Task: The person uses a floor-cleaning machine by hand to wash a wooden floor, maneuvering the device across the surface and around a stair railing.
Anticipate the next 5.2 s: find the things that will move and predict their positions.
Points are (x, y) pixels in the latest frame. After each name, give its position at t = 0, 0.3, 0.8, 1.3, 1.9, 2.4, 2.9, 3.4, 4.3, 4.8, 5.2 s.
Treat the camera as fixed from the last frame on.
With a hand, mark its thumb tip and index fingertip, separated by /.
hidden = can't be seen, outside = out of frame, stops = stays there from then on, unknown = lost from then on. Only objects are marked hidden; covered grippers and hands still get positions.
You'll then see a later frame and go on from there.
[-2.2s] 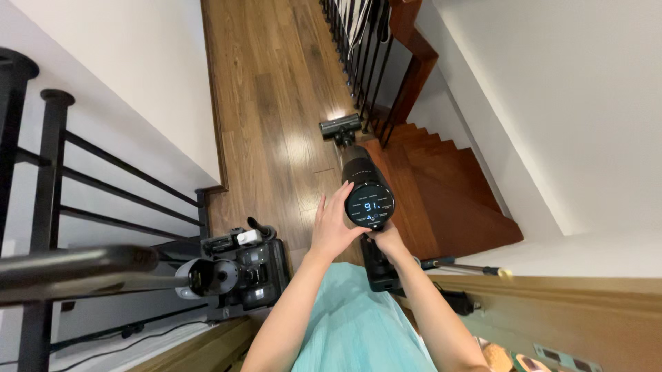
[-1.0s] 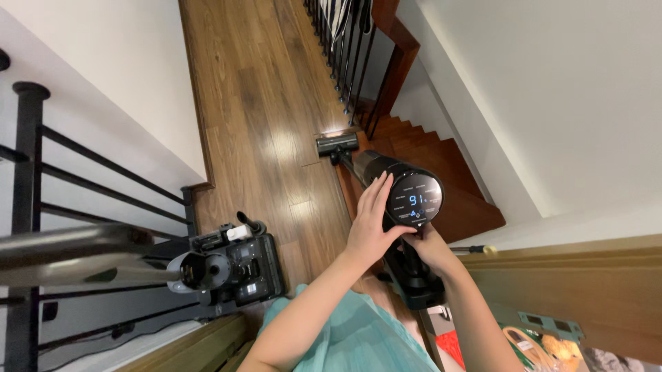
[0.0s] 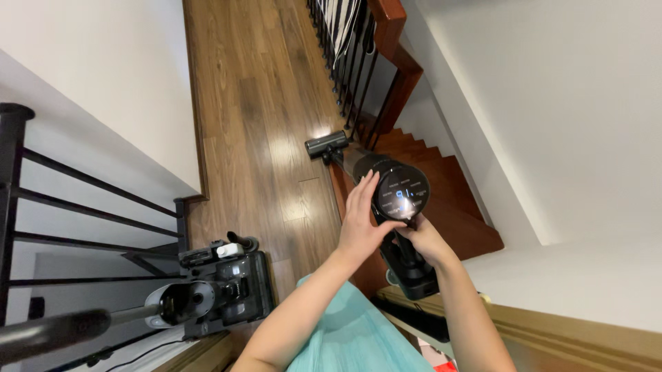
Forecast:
black cordless stick vacuum: (391, 186) (383, 153) (372, 115) (373, 83) (364, 72) (362, 72) (364, 96) (372, 124) (349, 101) (344, 81) (343, 72)
left hand: (403, 226)/(374, 175) (392, 185)/(367, 134) (379, 140)/(357, 88) (382, 100)/(358, 50) (368, 89)/(349, 40) (362, 88)/(349, 36) (370, 117)/(346, 71) (380, 148)/(355, 100) (348, 120)/(333, 75) (337, 94)/(329, 49) (336, 81)/(330, 38)
right hand: (398, 227)/(399, 211) (386, 193)/(387, 182) (377, 156)/(379, 146) (381, 124)/(382, 117) (369, 118)/(373, 112) (366, 118)/(371, 112) (378, 143)/(378, 135) (385, 170)/(385, 161) (357, 147)/(360, 142) (348, 128)/(352, 123) (347, 118)/(350, 115)

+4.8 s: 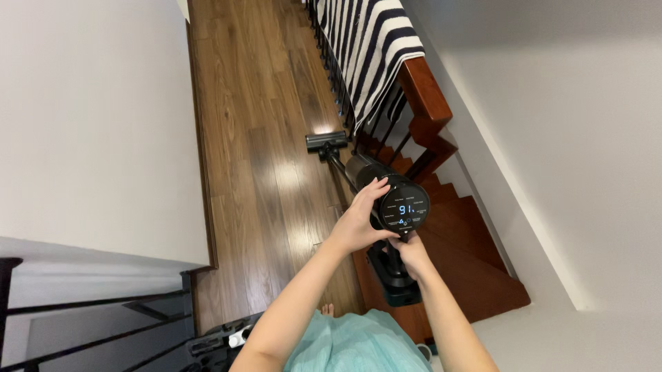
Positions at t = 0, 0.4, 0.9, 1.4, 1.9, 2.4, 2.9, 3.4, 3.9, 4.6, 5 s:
black cordless stick vacuum: (393, 197) (391, 184) (391, 189) (392, 169) (391, 151) (380, 118) (368, 106) (359, 84) (351, 62) (346, 48) (342, 30)
left hand: (395, 238)/(387, 187) (392, 218)/(386, 170) (395, 226)/(382, 177) (398, 203)/(386, 156) (395, 179)/(387, 132) (383, 140)/(374, 94) (369, 122)/(363, 77) (357, 97)/(350, 54) (348, 70)/(340, 29) (343, 56)/(335, 14) (339, 35)/outside
right hand: (391, 236)/(393, 226) (389, 223)/(391, 215) (394, 233)/(394, 223) (394, 210)/(394, 200) (390, 191)/(390, 182) (378, 159)/(380, 152) (369, 150)/(371, 142) (364, 132)/(365, 124) (356, 109)/(357, 104) (352, 96)/(352, 90) (348, 78)/(348, 71)

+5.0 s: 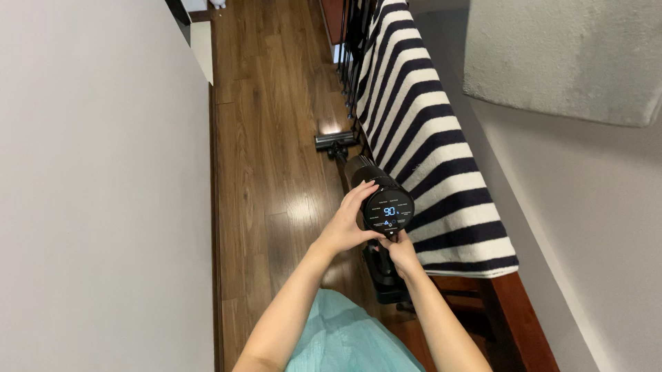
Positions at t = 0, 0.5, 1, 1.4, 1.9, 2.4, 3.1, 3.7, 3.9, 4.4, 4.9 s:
black cordless stick vacuum: (383, 198) (378, 168) (371, 142) (369, 123) (358, 102) (354, 90) (340, 70) (335, 61) (336, 57) (338, 43) (338, 33)
left hand: (382, 239)/(376, 187) (377, 199)/(372, 150) (370, 169)/(366, 121) (367, 144)/(364, 98) (356, 118)/(351, 74) (348, 103)/(344, 60) (333, 81)/(329, 39) (325, 71)/(322, 30) (326, 66)/(324, 25) (329, 49)/(326, 9) (331, 36)/outside
right hand: (381, 238)/(382, 226) (375, 209)/(376, 200) (368, 184)/(370, 175) (366, 166)/(368, 159) (357, 146)/(360, 140) (353, 136)/(355, 129) (341, 115)/(344, 109) (335, 106)/(338, 102) (335, 103)/(338, 98) (339, 90)/(341, 87) (338, 79)/(341, 75)

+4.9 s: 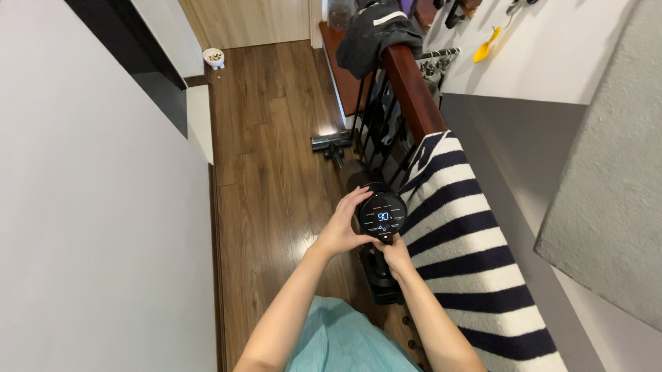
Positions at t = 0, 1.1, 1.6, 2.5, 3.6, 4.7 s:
black cordless stick vacuum: (378, 203) (374, 200) (377, 234) (359, 195) (318, 124) (305, 39)
left hand: (377, 243)/(370, 192) (372, 239)/(368, 188) (373, 282)/(370, 228) (356, 235)/(344, 178) (302, 142)/(300, 96) (294, 42)/(291, 7)
right hand: (375, 241)/(377, 230) (371, 238)/(373, 228) (373, 271)/(375, 259) (363, 234)/(365, 223) (323, 169)/(326, 161) (308, 83)/(311, 75)

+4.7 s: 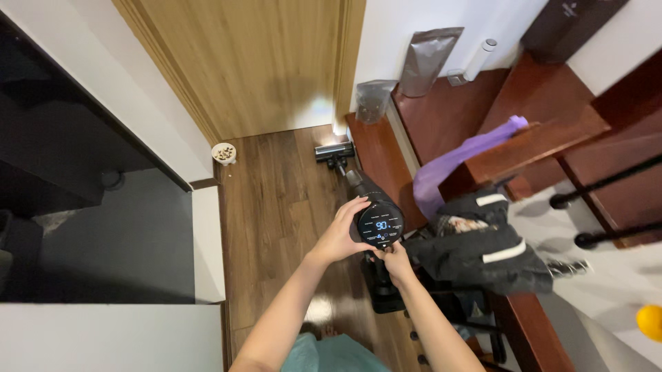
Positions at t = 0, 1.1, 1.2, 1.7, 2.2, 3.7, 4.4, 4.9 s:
black cordless stick vacuum: (375, 213) (376, 208) (379, 215) (383, 237) (369, 222) (356, 211) (358, 203) (361, 197)
left hand: (374, 251)/(368, 203) (374, 246)/(370, 197) (378, 253)/(373, 203) (388, 282)/(370, 228) (374, 258)/(352, 212) (359, 243)/(349, 199) (357, 232)/(355, 189) (360, 225)/(359, 182)
right hand: (374, 251)/(376, 237) (377, 248)/(378, 236) (379, 254)/(380, 241) (393, 274)/(394, 259) (383, 253)/(382, 240) (362, 250)/(363, 241) (359, 238)/(359, 228) (362, 234)/(362, 225)

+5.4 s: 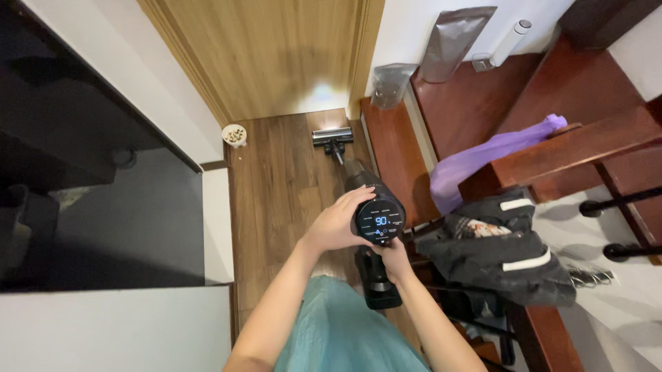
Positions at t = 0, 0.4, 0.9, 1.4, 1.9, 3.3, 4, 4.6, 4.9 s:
black cordless stick vacuum: (374, 208) (373, 231) (356, 238) (313, 203) (293, 189) (326, 204) (356, 310) (341, 302) (320, 274)
left hand: (371, 246)/(372, 196) (368, 279)/(368, 224) (365, 287)/(335, 240) (331, 233)/(286, 205) (312, 212)/(268, 193) (327, 241)/(311, 193) outside/(353, 329) (338, 369)/(317, 323) (327, 329)/(295, 282)
right hand: (373, 245)/(373, 234) (373, 267)/(375, 252) (381, 268)/(377, 243) (342, 230)/(336, 192) (327, 207)/(310, 176) (342, 237)/(342, 224) (358, 334)/(357, 323) (364, 316)/(374, 297) (350, 280)/(357, 261)

